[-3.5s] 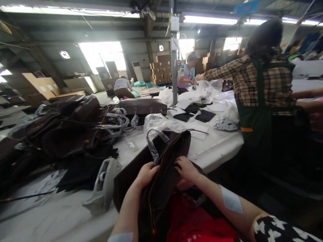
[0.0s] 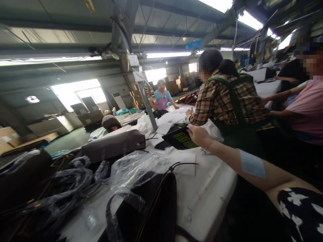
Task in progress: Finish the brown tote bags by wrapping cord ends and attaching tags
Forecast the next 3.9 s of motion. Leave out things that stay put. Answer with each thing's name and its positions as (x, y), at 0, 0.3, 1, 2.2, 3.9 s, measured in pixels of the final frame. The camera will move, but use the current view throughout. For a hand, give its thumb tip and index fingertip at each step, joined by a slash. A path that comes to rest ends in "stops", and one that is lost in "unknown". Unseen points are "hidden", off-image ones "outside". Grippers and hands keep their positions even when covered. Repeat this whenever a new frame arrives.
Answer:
black dust bag with green lettering: (181, 138) (194, 179) (162, 241) hidden hidden
right hand: (188, 130)/(187, 130) (195, 144)/(191, 146) (172, 200)/(170, 206) unknown

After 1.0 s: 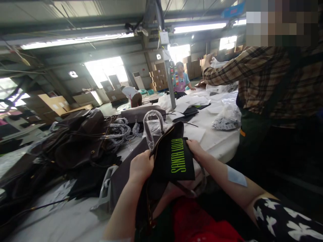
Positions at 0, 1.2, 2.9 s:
brown tote bag: (146, 171) (156, 176) (154, 168)
left hand: (153, 156)/(151, 159) (162, 165)/(162, 165) (159, 161)/(158, 159)

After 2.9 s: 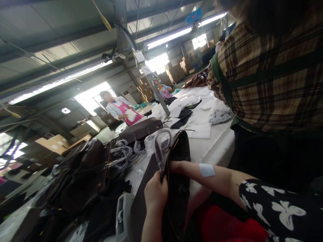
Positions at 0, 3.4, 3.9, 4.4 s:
brown tote bag: (163, 185) (163, 175) (157, 187) (157, 194)
left hand: (165, 177)/(164, 175) (169, 181)/(165, 182) (179, 181)/(173, 179) (174, 183)/(174, 171)

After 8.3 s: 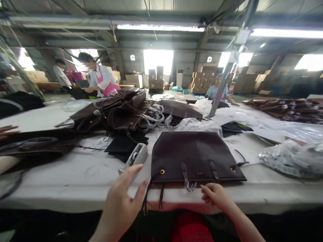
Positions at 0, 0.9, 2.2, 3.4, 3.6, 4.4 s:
brown drawstring cord: (146, 196) (155, 186) (156, 185) (155, 210) (156, 216) (144, 239)
left hand: (145, 183)/(143, 173) (149, 193)/(151, 193) (155, 190)/(157, 191) (159, 189)/(161, 197) (160, 192)/(162, 202) outside
right hand: (199, 185)/(202, 191) (163, 185)/(162, 185) (162, 182)/(162, 182) (163, 186)/(159, 170) (162, 185)/(159, 170) (162, 183)/(159, 169)

